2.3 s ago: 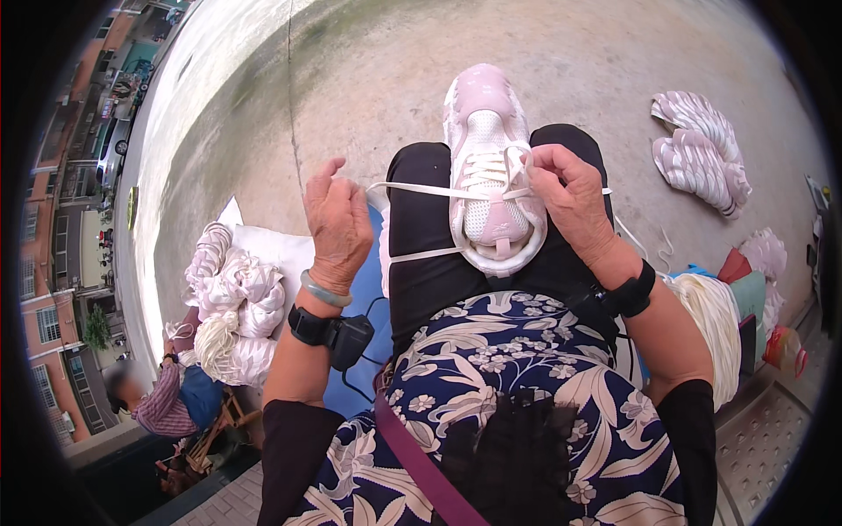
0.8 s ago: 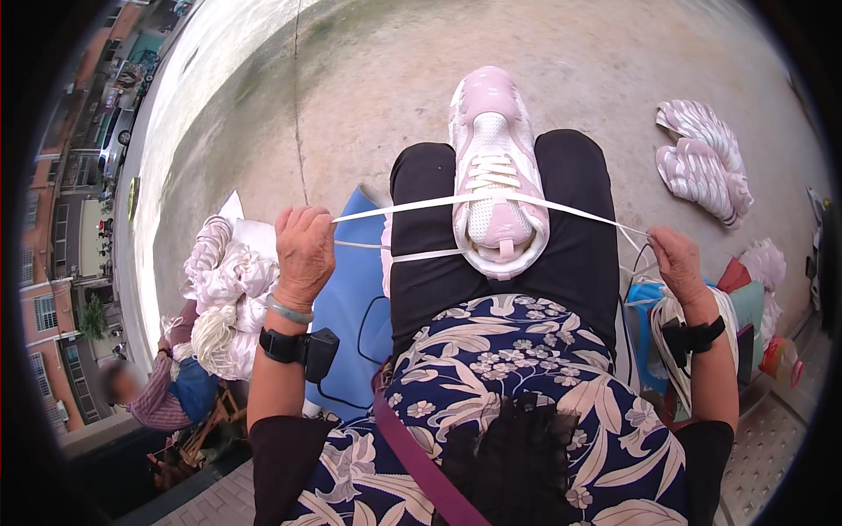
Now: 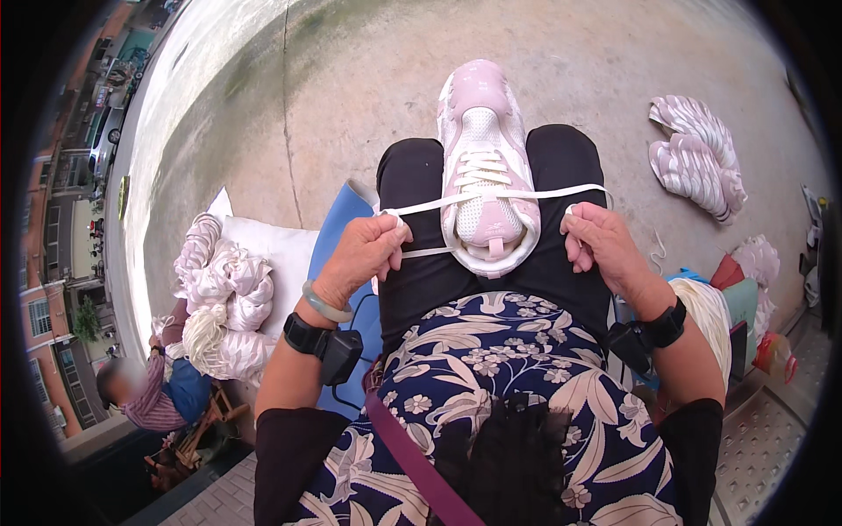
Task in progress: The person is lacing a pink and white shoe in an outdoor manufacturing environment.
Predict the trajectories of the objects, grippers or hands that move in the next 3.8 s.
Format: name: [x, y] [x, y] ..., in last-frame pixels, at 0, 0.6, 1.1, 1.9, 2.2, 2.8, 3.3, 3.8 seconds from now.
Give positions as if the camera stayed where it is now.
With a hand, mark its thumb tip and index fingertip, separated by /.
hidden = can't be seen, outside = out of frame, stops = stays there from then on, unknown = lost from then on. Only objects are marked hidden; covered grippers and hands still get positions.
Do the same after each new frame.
left hand: [400, 228]/[408, 239] [436, 180]/[438, 198] [431, 189]/[438, 195] [448, 189]/[452, 197] [459, 194]/[449, 188] [459, 215]/[453, 190] [457, 214]/[459, 194] [433, 194]/[425, 172]
right hand: [571, 213]/[569, 232] [540, 186]/[536, 188] [528, 189]/[531, 186] [531, 195]/[543, 198] [533, 197]/[542, 198] [471, 205]/[474, 204] [536, 223]/[541, 223] [623, 246]/[625, 239]

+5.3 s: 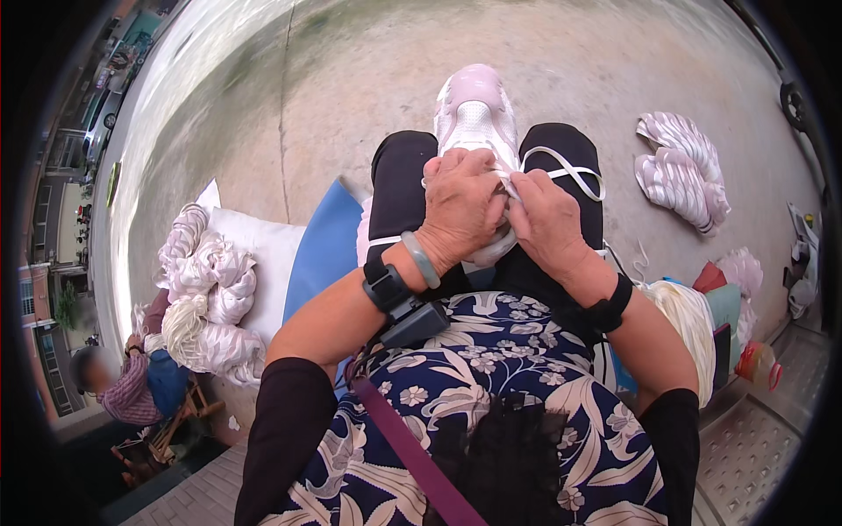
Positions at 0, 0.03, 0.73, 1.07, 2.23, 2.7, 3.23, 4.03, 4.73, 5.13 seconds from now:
laced pink and white shoe upper on its nested stack: [475, 138] [476, 139] [484, 163] stops
white shoelace: [516, 171] [516, 172] [483, 186] [477, 185] [480, 183] [481, 186] [481, 181] [482, 184] stops
left hand: [500, 196]/[501, 187] [501, 196]/[501, 187] [349, 213]/[348, 216] [330, 232]/[329, 224] [386, 238]/[383, 248] [394, 223]/[388, 229] [478, 306]/[472, 304] [347, 227]/[346, 224] [311, 195]/[313, 216] [419, 219]/[423, 231]
right hand: [517, 207]/[514, 182] [517, 205]/[513, 182] [523, 212]/[531, 175] [519, 210]/[527, 171] [525, 204]/[530, 187] [576, 220]/[574, 214] [524, 197]/[521, 192] [627, 185]/[618, 164] [638, 199]/[639, 215] [548, 203]/[545, 217]

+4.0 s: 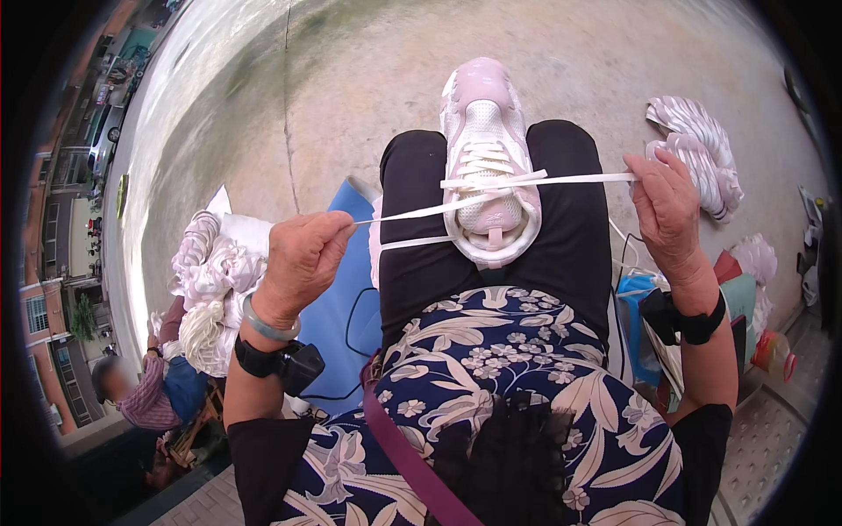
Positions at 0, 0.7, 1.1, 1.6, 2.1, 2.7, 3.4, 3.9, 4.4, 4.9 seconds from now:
white shoelace: [489, 185] [489, 188] [486, 187] [486, 183] [488, 186] [506, 184] [513, 168] [509, 151] [500, 154] [504, 163]
left hand: [355, 235]/[353, 232] [318, 201]/[321, 223] [428, 222]/[433, 233] [432, 200]/[440, 200] [431, 200]/[438, 196] [445, 191]/[451, 202] [455, 190]/[452, 203] [463, 182]/[456, 193] [451, 182]/[457, 199] [455, 169]/[458, 175]
right hand: [638, 179]/[629, 158] [650, 191]/[652, 207] [559, 199]/[556, 214] [541, 187]/[536, 189] [529, 196]/[534, 192] [477, 235]/[473, 245] [482, 206]/[477, 208] [478, 193]/[471, 191] [473, 194]/[469, 197] [492, 214]/[499, 220]

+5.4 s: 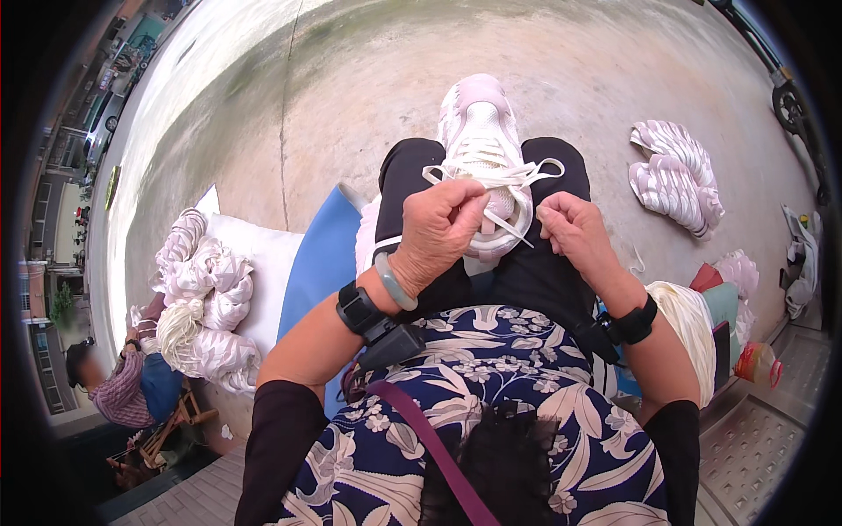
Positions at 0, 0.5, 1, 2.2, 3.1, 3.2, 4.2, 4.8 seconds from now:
laced pink and white shoe upper on its nested stack: [482, 158] [483, 149] [485, 165] [483, 163] [491, 170] [490, 169] [515, 180] [515, 180]
left hand: [481, 201]/[482, 191] [508, 198]/[514, 209] [428, 235]/[429, 246] [424, 150]/[420, 160] [358, 182]/[363, 185] [339, 208]/[341, 212] [368, 235]/[366, 237] [388, 248]/[390, 256]
right hand: [539, 209]/[538, 216] [518, 209]/[526, 205] [520, 209]/[532, 189] [520, 211]/[534, 185] [538, 211]/[548, 182] [541, 211]/[550, 180] [571, 110]/[572, 101] [415, 184]/[416, 181]

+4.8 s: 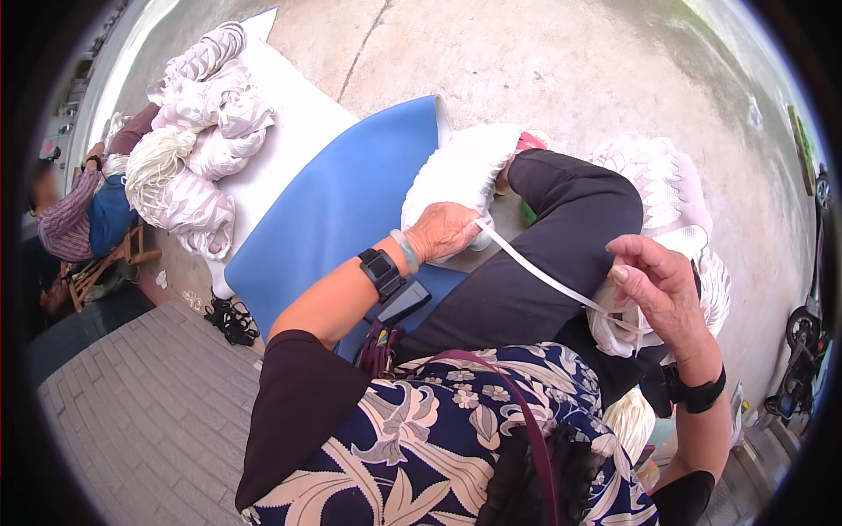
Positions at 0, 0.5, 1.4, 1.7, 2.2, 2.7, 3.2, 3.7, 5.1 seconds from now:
laced pink and white shoe upper on its nested stack: [654, 217] [654, 217] [654, 217] [654, 217] [654, 217] [654, 217] [654, 217] [654, 217] [748, 130]
stack of unlaced pink and white shoe uppers: [458, 178] [540, 152] [512, 169] [499, 166] [479, 164] [475, 180] [521, 85] [733, 200] hidden
left hand: [482, 227]/[473, 230] [577, 260]/[531, 255] [535, 422]/[513, 400] [552, 383]/[518, 361] [508, 357]/[475, 346] [397, 231]/[421, 264] [392, 110]/[432, 117] [477, 170]/[537, 135] unknown
right hand: [621, 267]/[615, 251] [612, 189]/[599, 190] [515, 111]/[538, 123] [515, 131]/[527, 135] [508, 144]/[508, 145] [507, 145]/[506, 146] [587, 83]/[570, 83] [759, 232]/[737, 181] unknown

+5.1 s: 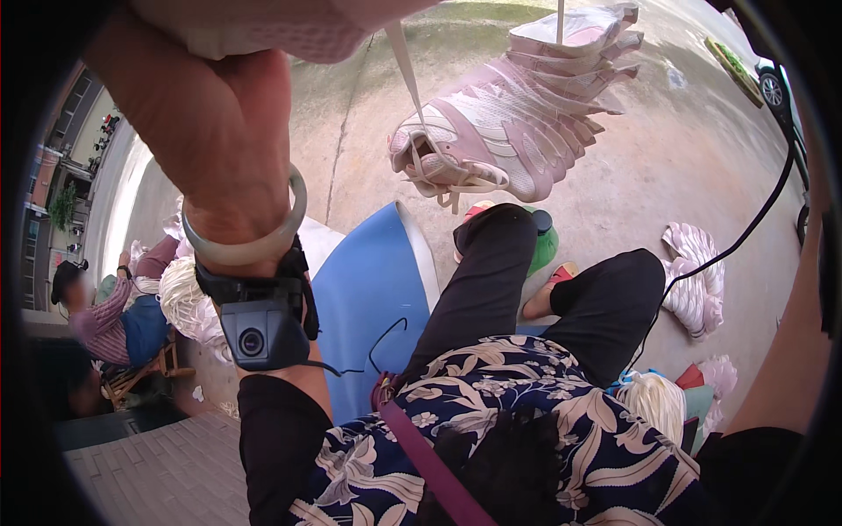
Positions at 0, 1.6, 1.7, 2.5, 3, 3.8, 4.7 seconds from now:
stack of unlaced pink and white shoe uppers: [303, 20] [428, 239] [425, 240] [440, 204] [437, 221] stops
single unlaced pink and white shoe upper: hidden hidden hidden [493, 167] [535, 180] [538, 225] [534, 225]
left hand: [190, 35]/outside [401, 268]/[390, 241] [403, 257]/[391, 232] [450, 241]/[455, 238] [471, 219]/[458, 234] [497, 242]/[483, 249] [508, 248]/[500, 250]
right hand: outside [439, 266]/[452, 252] [436, 265]/[451, 252] [502, 190]/[492, 184] [556, 203]/[537, 188] [554, 256]/[545, 243] [546, 261]/[561, 249]

